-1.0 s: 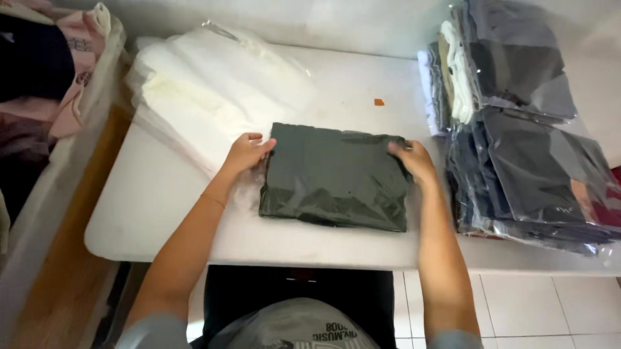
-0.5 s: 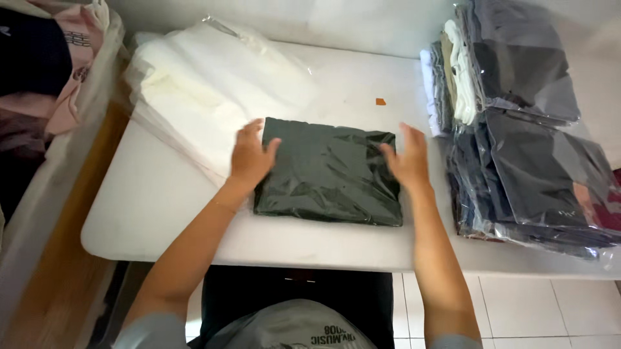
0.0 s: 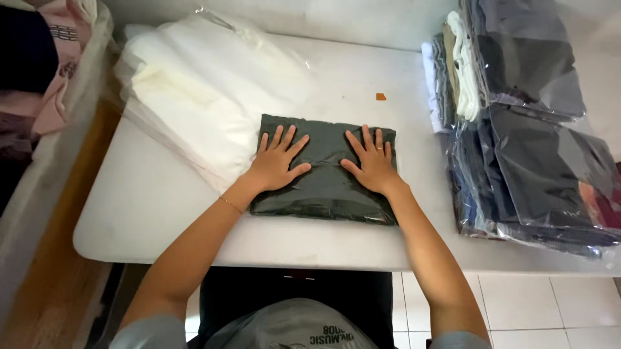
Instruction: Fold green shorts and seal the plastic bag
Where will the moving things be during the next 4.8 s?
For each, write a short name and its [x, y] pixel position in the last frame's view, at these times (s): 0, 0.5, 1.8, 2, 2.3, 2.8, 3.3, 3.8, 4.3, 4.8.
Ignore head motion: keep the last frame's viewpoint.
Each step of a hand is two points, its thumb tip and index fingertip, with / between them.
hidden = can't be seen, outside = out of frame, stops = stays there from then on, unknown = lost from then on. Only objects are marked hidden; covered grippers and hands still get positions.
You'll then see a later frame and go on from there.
left hand: [311, 165]/[307, 138] [311, 166]/[308, 139] [296, 156]/[283, 130] [294, 155]/[282, 130] [329, 185]/[321, 146] [330, 194]/[322, 159] [330, 195]/[322, 160] [332, 196]/[322, 161] [331, 195]/[321, 161] [313, 160]/[303, 132]
right hand: [340, 161]/[347, 134] [340, 162]/[346, 136] [354, 151]/[377, 132] [359, 149]/[379, 131] [335, 179]/[343, 138] [329, 188]/[336, 148] [329, 190]/[335, 149] [339, 215]/[336, 150] [340, 214]/[337, 153] [353, 161]/[364, 135]

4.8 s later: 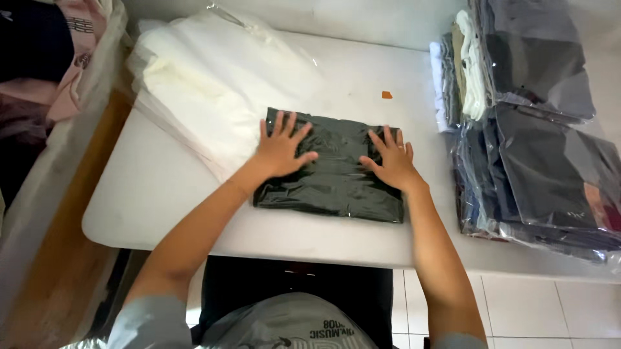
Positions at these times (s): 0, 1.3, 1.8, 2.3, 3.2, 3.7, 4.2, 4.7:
green shorts in clear plastic bag: [331, 166] [331, 166] [331, 166] [333, 168] [330, 152] [326, 150] [324, 147] [355, 153]
left hand: [318, 154]/[309, 127] [312, 154]/[303, 124] [311, 150]/[300, 122] [275, 139]/[261, 141] [267, 125]/[250, 116] [266, 125]/[261, 117] [261, 125]/[246, 112] [285, 132]/[287, 129]
right hand: [358, 157]/[370, 131] [360, 157]/[370, 133] [360, 156]/[371, 133] [389, 155]/[412, 148] [391, 141]/[397, 137] [388, 149]/[396, 144] [384, 143]/[398, 142] [416, 158]/[424, 153]

